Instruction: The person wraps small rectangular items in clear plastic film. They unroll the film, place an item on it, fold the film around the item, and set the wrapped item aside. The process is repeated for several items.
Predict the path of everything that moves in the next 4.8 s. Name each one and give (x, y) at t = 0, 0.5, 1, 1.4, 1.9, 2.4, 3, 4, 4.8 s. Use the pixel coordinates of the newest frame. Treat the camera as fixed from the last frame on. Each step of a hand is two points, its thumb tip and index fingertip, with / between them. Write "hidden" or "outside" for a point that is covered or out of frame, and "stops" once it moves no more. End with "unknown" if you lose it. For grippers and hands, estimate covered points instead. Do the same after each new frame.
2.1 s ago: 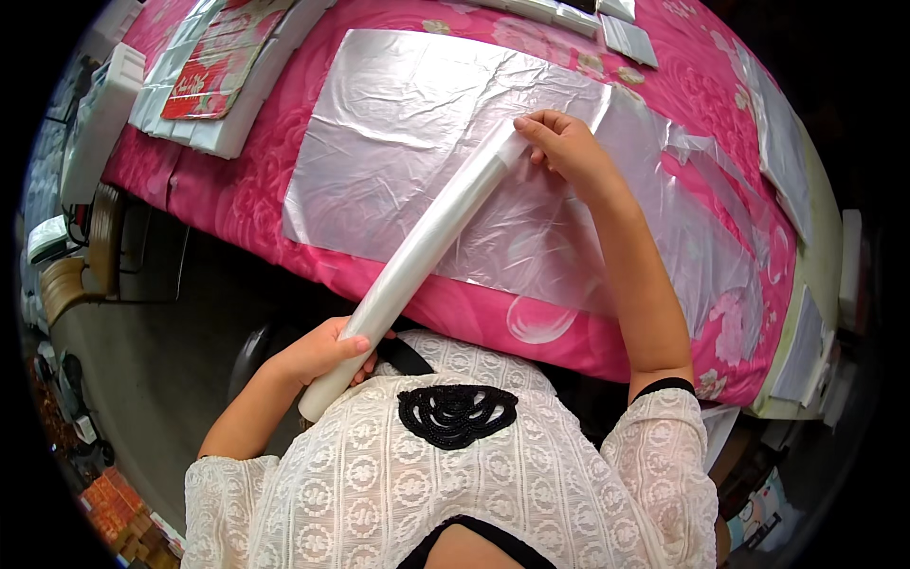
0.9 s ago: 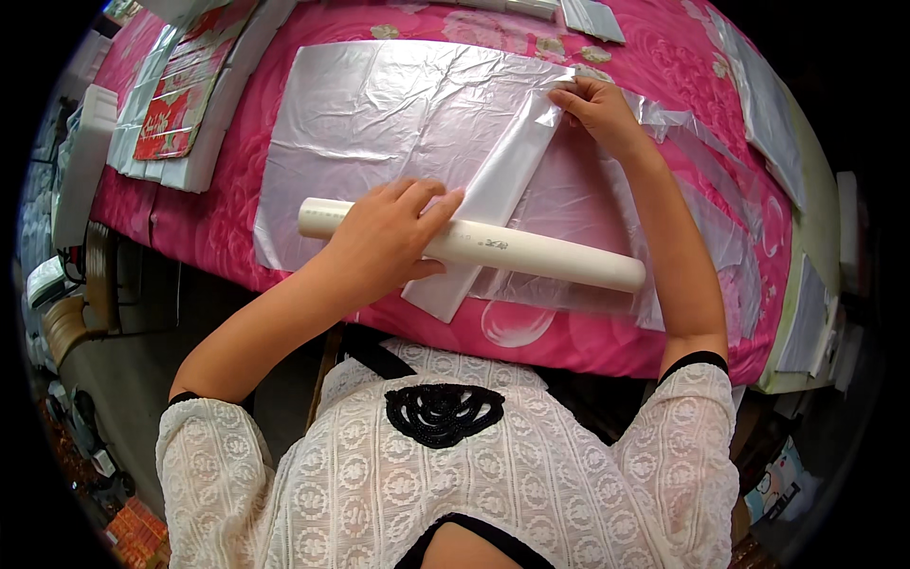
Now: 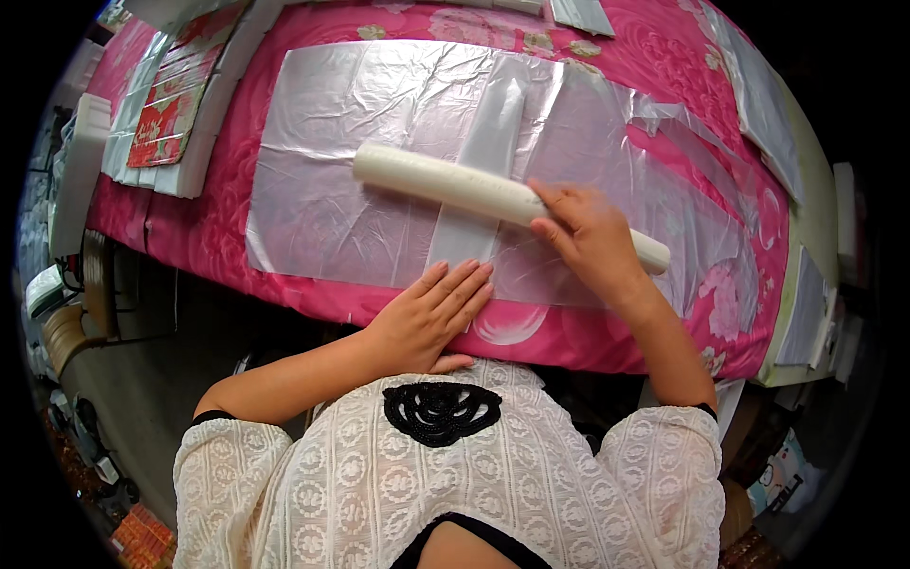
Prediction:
white plastic pipe: (512, 202) (512, 231) (509, 75) (505, 90) stops
clear plastic bag: (479, 206) (483, 202) (481, 199) (480, 209) (480, 217) (486, 166) (487, 161) (484, 223) (486, 233)
left hand: (474, 367)/(484, 287) (466, 354)/(496, 285) (448, 345)/(484, 306) (437, 345)/(457, 325) (441, 279)/(467, 235) (449, 212)/(448, 168) (481, 281)/(473, 204) (457, 310)/(477, 267) (450, 276)/(479, 251)
right hand: (539, 223)/(537, 184) (544, 246)/(534, 206) (523, 82)/(517, 49) (518, 269)/(475, 241) (498, 256)/(482, 231) (505, 204)/(505, 211) (508, 211)/(523, 163) (503, 260)/(492, 243) (513, 265)/(502, 247)

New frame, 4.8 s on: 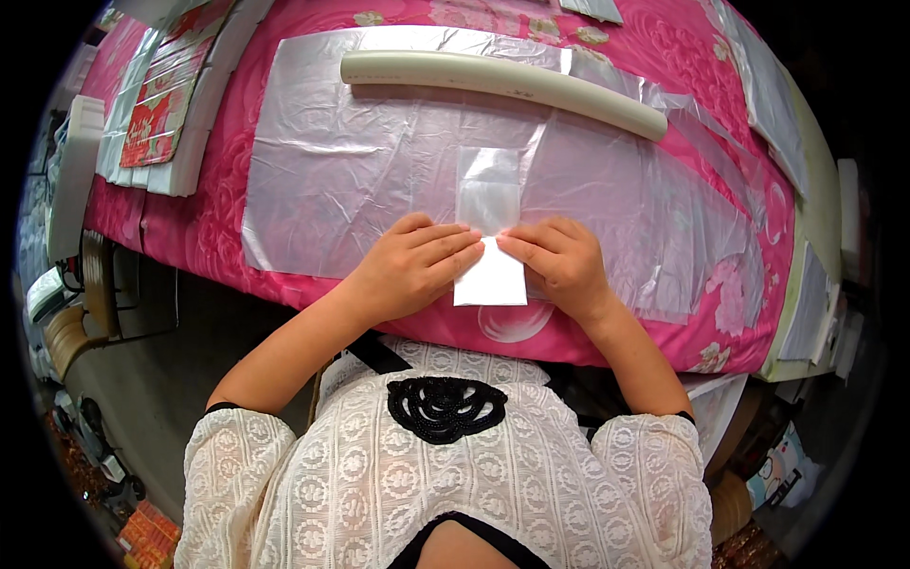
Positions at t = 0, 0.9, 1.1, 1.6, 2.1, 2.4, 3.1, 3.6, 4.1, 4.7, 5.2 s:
clear plastic bag: (489, 226) (486, 188) (486, 189) (494, 225) (500, 214) (502, 218) (495, 223) (489, 257) (487, 270) (491, 233) (494, 227)
left hand: (453, 271)/(482, 245) (467, 212)/(431, 146) (459, 200)/(445, 130) (419, 223)/(435, 174) (494, 224)/(514, 149) (494, 229)/(513, 149) (489, 312)/(495, 303) (465, 342)/(470, 332) (452, 319)/(477, 294) (463, 250)/(442, 188) (514, 280)/(515, 206)
right hand: (518, 259)/(506, 241) (506, 190)/(517, 215) (503, 189)/(515, 214) (552, 256)/(532, 230) (478, 335)/(466, 261) (480, 348)/(468, 275) (543, 266)/(522, 244) (528, 292)/(510, 275) (519, 307)/(505, 290) (514, 243)/(516, 259) (509, 233)/(518, 253)

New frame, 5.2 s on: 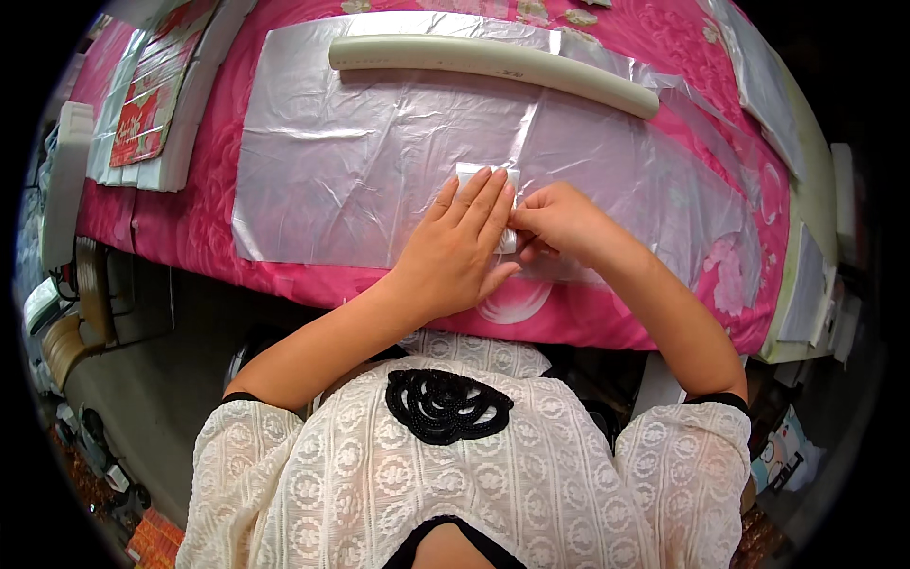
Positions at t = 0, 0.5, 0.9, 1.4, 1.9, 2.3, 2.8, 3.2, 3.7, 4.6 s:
white plastic pipe: (499, 58) (499, 58) (499, 58) (499, 58) (499, 58) (499, 58) (505, 89) (559, 165) (597, 180) (616, 207)
clear plastic bag: (488, 208) (496, 210) (469, 210) (363, 328) outside outside outside stops
clear plastic bag: (455, 145) (455, 145) (455, 145) (455, 145) (455, 145) (455, 145) (455, 145) (455, 145) (525, 154) (570, 176)
left hand: (509, 262)/(508, 186) (523, 285)/(490, 170) (439, 295)/(442, 230) (364, 326)/(369, 320) (383, 285)/(381, 242) (382, 272)/(383, 232) (437, 243)/(450, 188) (557, 257)/(561, 169) (588, 269)/(600, 183) (604, 279)/(620, 212)
right hand: (503, 214)/(513, 235) (508, 239)/(523, 245) (454, 222)/(461, 159) (353, 337)/(335, 289) (596, 12)/(590, 13) (604, 9)/(612, 11) (576, 160)/(581, 113) (611, 191)/(622, 151) (733, 124)/(730, 123) (744, 239)/(750, 227)

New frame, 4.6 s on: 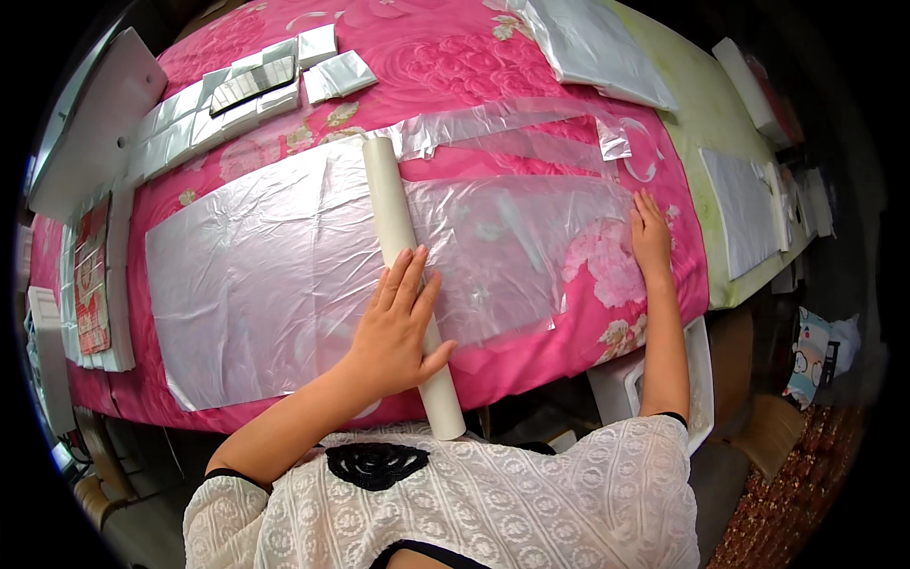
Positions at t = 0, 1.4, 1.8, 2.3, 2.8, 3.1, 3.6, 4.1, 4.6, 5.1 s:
white plastic pipe: (409, 282) (386, 297) (386, 297) (400, 295) (402, 294) (406, 290) (404, 288) stops
clear plastic bag: (370, 270) (344, 269) (339, 276) (307, 282) (292, 285) (273, 295) (268, 285) (268, 285) (275, 281) (249, 278)
left hand: (446, 344)/(434, 277) (387, 312)/(387, 305) (383, 315)/(385, 311) (219, 320)/(220, 317) (197, 291)/(191, 263) (379, 296)/(372, 244) (390, 301)/(374, 247) (392, 304)/(374, 249) (391, 307)/(373, 249) (371, 293)/(351, 226)
right hand: (632, 210)/(635, 192) (600, 242)/(602, 233) (452, 396)/(483, 370) (438, 418)/(460, 394) (433, 417)/(457, 394) (434, 415)/(455, 393) (406, 293)/(432, 293) (400, 147)/(393, 155) (584, 79)/(568, 73) (605, 55)/(591, 31)

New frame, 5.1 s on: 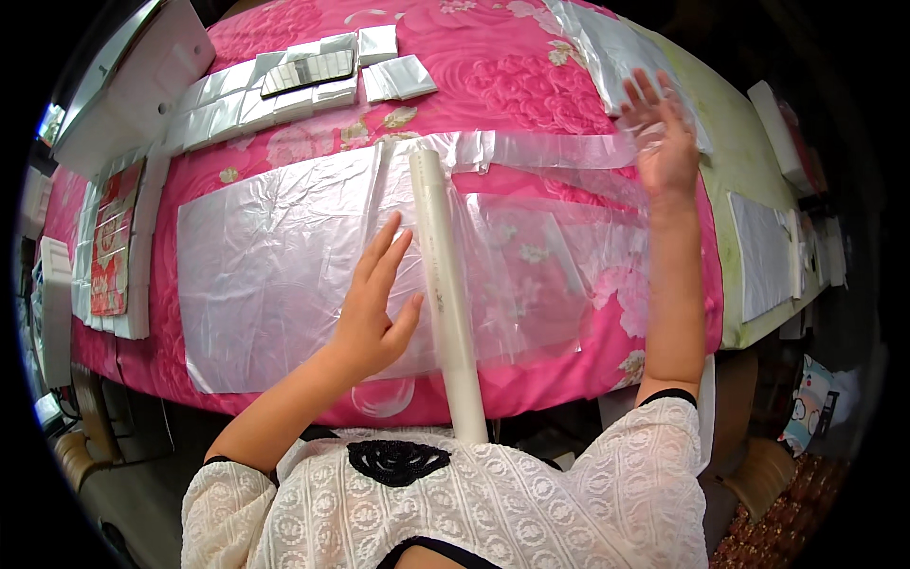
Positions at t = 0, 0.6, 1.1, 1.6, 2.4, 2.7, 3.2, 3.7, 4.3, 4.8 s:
white plastic pipe: (446, 292) (446, 292) (446, 292) (452, 305) (254, 329) (228, 334) (201, 341) (228, 329) (242, 317) (257, 313)
clear plastic bag: (313, 270) (298, 280) (322, 271) (288, 288) (237, 313) (221, 304) (197, 308) (223, 298) (237, 284) (264, 265)
left hand: (417, 298)/(406, 231) (300, 279)/(297, 252) (206, 306)/(205, 292) (160, 334)/(160, 323) (215, 392)/(203, 367) (241, 418)/(220, 391) (220, 449)/(247, 410) (260, 444)/(286, 391) (281, 418)/(291, 379) (235, 384)/(277, 367)
right hand: (659, 99)/(648, 73) (509, 179)/(545, 91) (667, 135)/(635, 123) (457, 321)/(446, 264) (265, 343)/(246, 309) (217, 349)/(198, 319) (171, 296)/(191, 245) (188, 265)/(205, 231) (208, 306)/(226, 269) (230, 346)/(250, 325)

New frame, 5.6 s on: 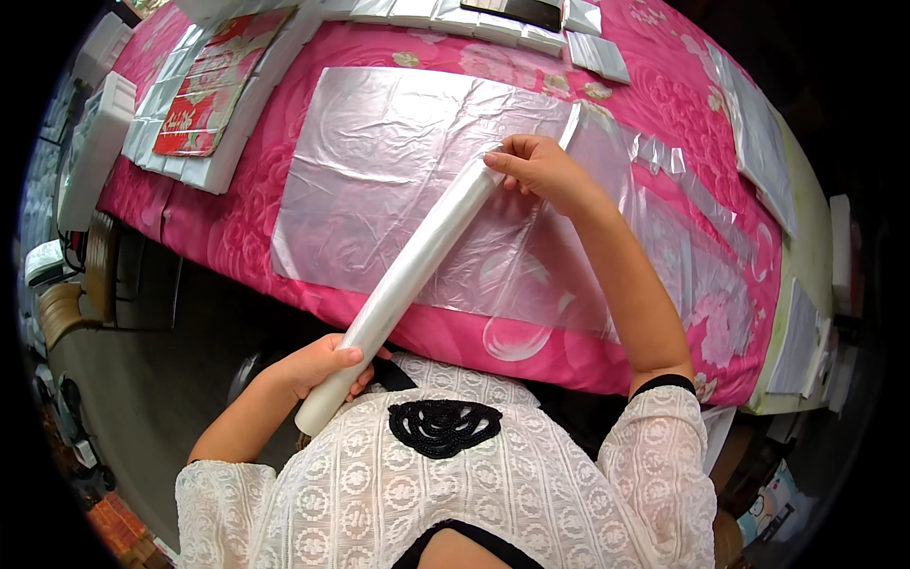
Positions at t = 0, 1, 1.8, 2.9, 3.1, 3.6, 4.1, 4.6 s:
white plastic pipe: (398, 284) (480, 287) (478, 252) (513, 147) (527, 112) (519, 127) stops
clear plastic bag: (424, 250) (518, 205) (501, 216) (496, 224) (497, 222) (495, 234) (493, 240) (505, 193)
left hand: (360, 353)/(389, 358) (383, 329)/(398, 281) (483, 389)/(508, 313) (477, 373)/(511, 311) (460, 367)/(499, 326) (449, 360)/(471, 343) (452, 296)/(488, 257) (490, 259)/(486, 197)
right hand: (488, 156)/(493, 166) (584, 121)/(582, 128) (551, 208)/(548, 161) (529, 166)/(524, 128) (536, 123)/(539, 87) (519, 298)/(486, 267) (511, 278)/(496, 257) (521, 224)/(520, 233)

